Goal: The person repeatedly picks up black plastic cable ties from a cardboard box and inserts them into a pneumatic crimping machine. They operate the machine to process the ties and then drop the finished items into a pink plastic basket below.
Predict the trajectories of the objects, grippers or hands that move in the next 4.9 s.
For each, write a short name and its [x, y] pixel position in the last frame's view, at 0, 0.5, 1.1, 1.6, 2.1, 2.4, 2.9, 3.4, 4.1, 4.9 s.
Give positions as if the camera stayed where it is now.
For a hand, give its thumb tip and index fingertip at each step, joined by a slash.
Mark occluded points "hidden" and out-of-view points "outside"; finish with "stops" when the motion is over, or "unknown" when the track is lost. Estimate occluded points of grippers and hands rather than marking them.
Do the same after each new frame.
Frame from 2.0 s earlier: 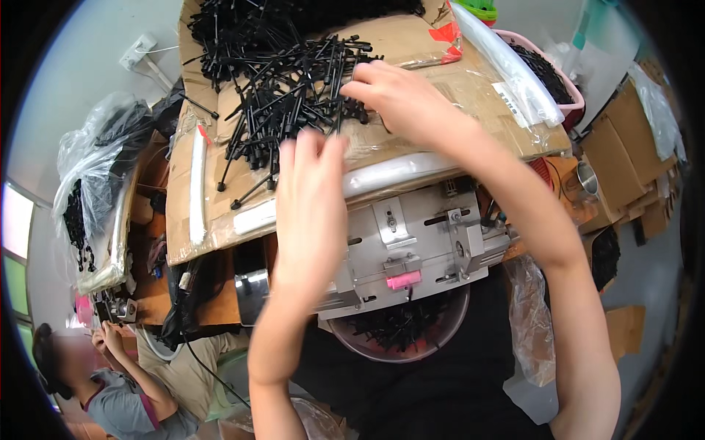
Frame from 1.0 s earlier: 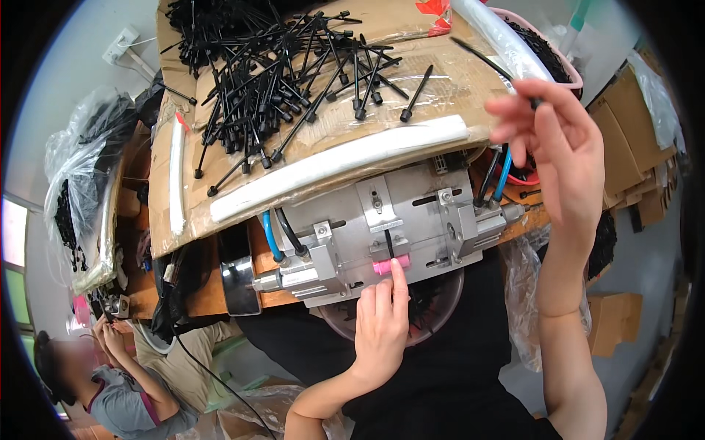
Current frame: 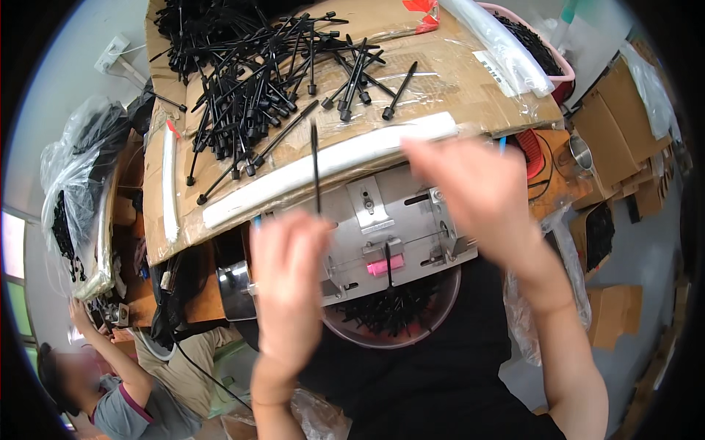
black cable tie: [316, 170] [378, 249] hidden hidden hidden hidden hidden hidden hidden hidden
black cable tie: [400, 90] [470, 112] [384, 257] [384, 261] [384, 261] hidden hidden hidden hidden hidden
black cable tie: hidden hidden hidden [384, 132] [319, 124] [373, 247] [382, 248] hidden hidden hidden
black cable tie: hidden hidden hidden hidden [364, 3] [488, 70] [503, 138] [385, 259] hidden hidden
black cable tie: hidden hidden hidden hidden hidden [321, 125] [321, 125] [329, 126] [384, 247] hidden
black cable tie: hidden hidden hidden hidden [342, 78] [342, 78] [342, 78] [342, 78] [325, 65] [386, 261]
left hand: [310, 242]/[324, 225] [394, 299]/[388, 259] [353, 116]/[357, 104] [334, 137]/[344, 124] [282, 180]/[292, 165] [380, 308]/[383, 272] [402, 299]/[392, 257] [301, 150]/[305, 142] [403, 303]/[390, 260] [261, 177]/[271, 160]
right hand: [423, 174]/[407, 146] [456, 205]/[463, 168] [389, 305]/[387, 267] [396, 77]/[395, 66] [359, 18]/[359, 4] [552, 88]/[507, 70] [494, 221]/[505, 188] [394, 303]/[388, 270] [334, 70]/[327, 73] [398, 303]/[389, 268]

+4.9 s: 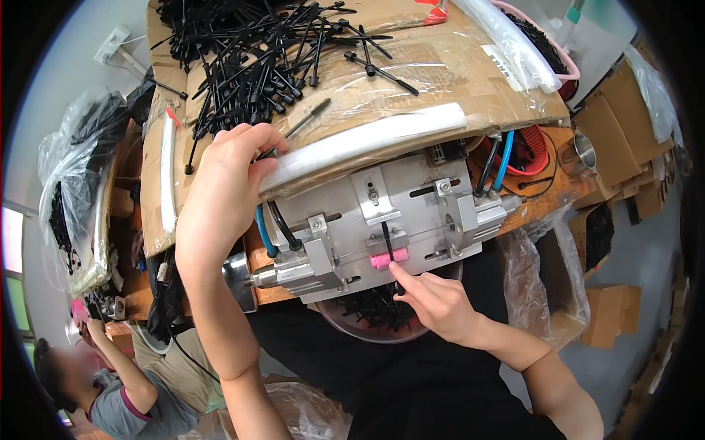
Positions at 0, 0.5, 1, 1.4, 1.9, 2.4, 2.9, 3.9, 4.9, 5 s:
black cable tie: [300, 124] [338, 236] [286, 272] [335, 257] [386, 240] hidden hidden hidden hidden hidden
black cable tie: [390, 253] hidden hidden hidden [469, 264] [418, 343] [469, 294] hidden hidden hidden
black cable tie: hidden hidden hidden hidden hidden hidden hidden [341, 89] [388, 240] [387, 238]
black cable tie: hidden hidden hidden hidden hidden hidden hidden [354, 41] [516, 56] [535, 92]
left hand: [265, 164]/[276, 147] [363, 295]/[341, 250] [324, 312]/[288, 273] [365, 319]/[347, 279] [397, 293]/[392, 251] [371, 311]/[395, 340] [470, 301]/[482, 254] [329, 124]/[334, 111] [394, 297]/[393, 256] [390, 296]/[391, 255]
right hand: [402, 296]/[394, 260] [394, 273]/[396, 260] [420, 298]/[416, 292] [445, 304]/[442, 299] [468, 295]/[456, 324] [419, 344]/[427, 364] [449, 305]/[446, 299] [372, 33]/[389, 27] [517, 100]/[507, 74] [512, 144]/[512, 117]

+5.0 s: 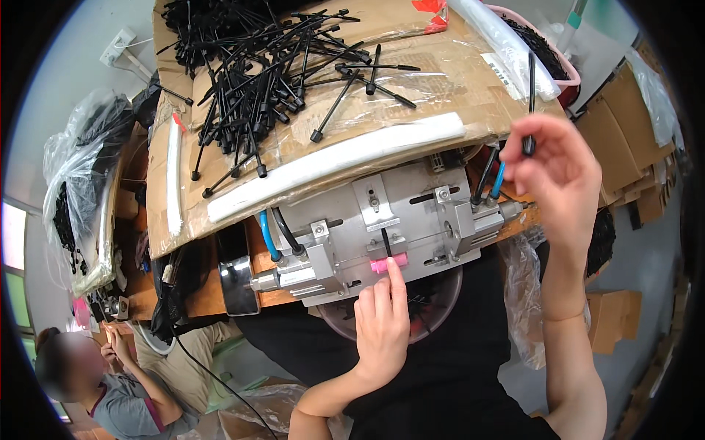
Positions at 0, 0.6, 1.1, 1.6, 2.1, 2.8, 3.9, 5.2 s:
black cable tie: [531, 101] [388, 259] hidden hidden hidden hidden hidden hidden
black cable tie: [334, 107] [339, 111] [384, 247] [377, 269] hidden hidden hidden hidden
black cable tie: hidden hidden hidden hidden [302, 130] [245, 152] [394, 257] hidden
black cable tie: hidden hidden hidden hidden hidden [294, 6] [409, 263] [394, 275]
left hand: [390, 301]/[390, 261] [327, 149]/[333, 134] [398, 301]/[393, 261] [339, 292]/[339, 248] [262, 156]/[266, 152] [219, 170]/[224, 155] [331, 179]/[342, 153] [365, 261]/[379, 203]
right hand: [508, 153]/[508, 126] [399, 303]/[393, 265] [426, 295]/[433, 254] [396, 245]/[376, 210] [360, 71]/[344, 69] [304, 23]/[323, 11] [409, 306]/[407, 272] [436, 74]/[428, 67]

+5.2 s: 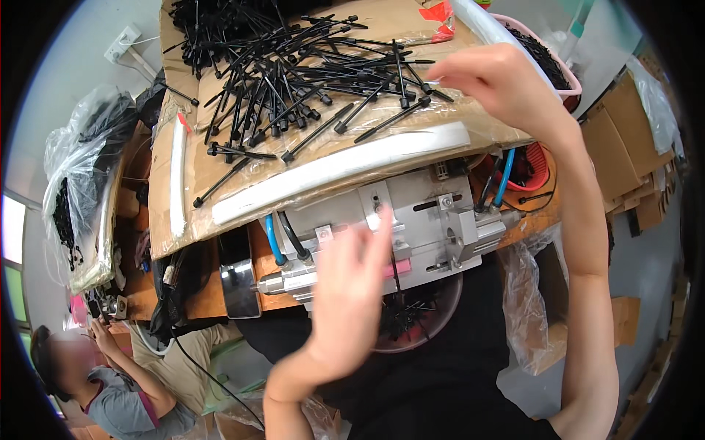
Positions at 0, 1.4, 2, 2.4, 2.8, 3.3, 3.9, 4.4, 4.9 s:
black cable tie: hidden [398, 270] [413, 243] stops
black cable tie: [319, 132] [319, 130] [360, 258] [390, 250] [394, 267] [394, 267] hidden hidden hidden
black cable tie: [392, 119] [392, 119] [392, 119] [392, 119] [386, 116] [339, 186] [393, 248] hidden hidden
black cable tie: hidden [406, 70] [406, 70] [406, 70] [411, 62] [429, 49] [508, 41] [392, 265] [392, 270]
black cable tie: hidden hidden hidden hidden hidden [364, 112] [364, 112] [366, 170] [367, 224]
left hand: [368, 267]/[384, 210] [297, 163]/[302, 146] [376, 323]/[366, 280] [400, 305]/[396, 264] [352, 135]/[344, 107] [338, 255]/[347, 239] [394, 309]/[398, 264] [409, 123]/[391, 109] [355, 291]/[369, 278]
right hand: [441, 83]/[434, 77] [406, 310]/[403, 278] [431, 232]/[420, 201] [428, 90]/[428, 87] [425, 100]/[422, 95] [461, 76]/[459, 65] [515, 58]/[510, 46] [401, 310]/[398, 280] [465, 141]/[472, 106]

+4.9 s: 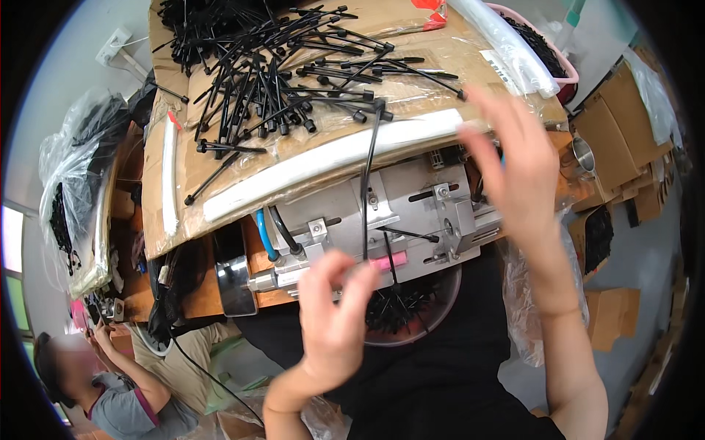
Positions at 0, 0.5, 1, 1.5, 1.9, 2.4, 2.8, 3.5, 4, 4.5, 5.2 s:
black cable tie: [365, 214] [389, 241] [398, 272] hidden hidden hidden hidden hidden hidden hidden hidden
black cable tie: [371, 154] [356, 238] [356, 238] [363, 235] [360, 231] [382, 243] [385, 243] hidden hidden hidden hidden
black cable tie: [435, 80] [483, 55] [414, 256] [392, 245] [396, 259] hidden hidden hidden hidden hidden hidden
black cable tie: hidden [424, 78] [424, 78] [424, 78] [402, 72] [487, 60] [455, 253] [392, 264] hidden hidden hidden
left hand: [354, 284]/[367, 270] [404, 296]/[398, 256] [392, 320]/[394, 303] [365, 284]/[367, 261] [385, 277]/[379, 256] [398, 301]/[390, 264] [396, 299]/[392, 257] [379, 300]/[379, 258] [408, 249]/[409, 221] [386, 297]/[400, 275] [331, 125]/[341, 100]
right hand: [465, 129]/[472, 93] [483, 71]/[472, 62] [418, 297]/[416, 263] [404, 302]/[394, 263] [404, 71]/[407, 62] [519, 114]/[508, 88] [460, 265]/[469, 235] [417, 304]/[421, 276] [438, 275]/[441, 262] [477, 263]/[475, 262] [367, 61]/[366, 59]

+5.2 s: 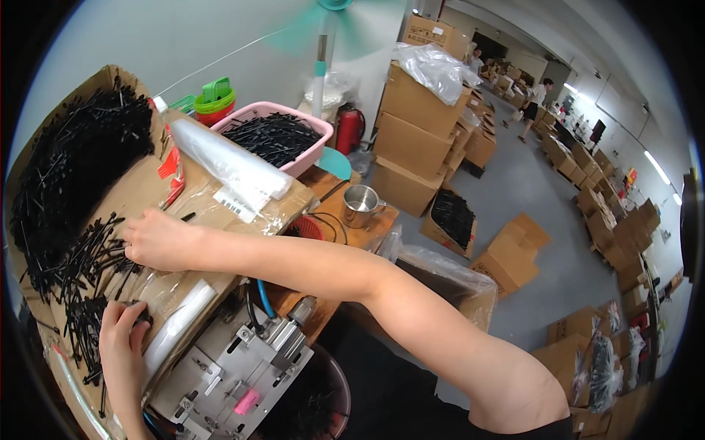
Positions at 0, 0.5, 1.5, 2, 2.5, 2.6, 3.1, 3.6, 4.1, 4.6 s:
black cable tie: hidden hidden hidden hidden [74, 293] [74, 312] [159, 362] [238, 386] hidden hidden
black cable tie: hidden hidden [159, 295] [159, 295] [159, 295] [151, 297] [169, 226] [228, 280] [244, 389] hidden
left hand: [142, 331]/[137, 309] [136, 329]/[129, 324] [130, 340]/[125, 326] [123, 334]/[117, 321] [87, 336]/[86, 327] [86, 348]/[82, 339] [269, 436]/[216, 420] [285, 412]/[246, 395] [279, 435]/[232, 421] [133, 321]/[123, 298]
right hand: [142, 256]/[142, 253] [178, 244]/[175, 236] [616, 380]/[646, 374] [595, 381]/[644, 336] [188, 273]/[176, 262] [166, 286]/[162, 276] [184, 242]/[176, 231] [256, 332]/[247, 309] [284, 417]/[249, 401] [143, 281]/[132, 274]

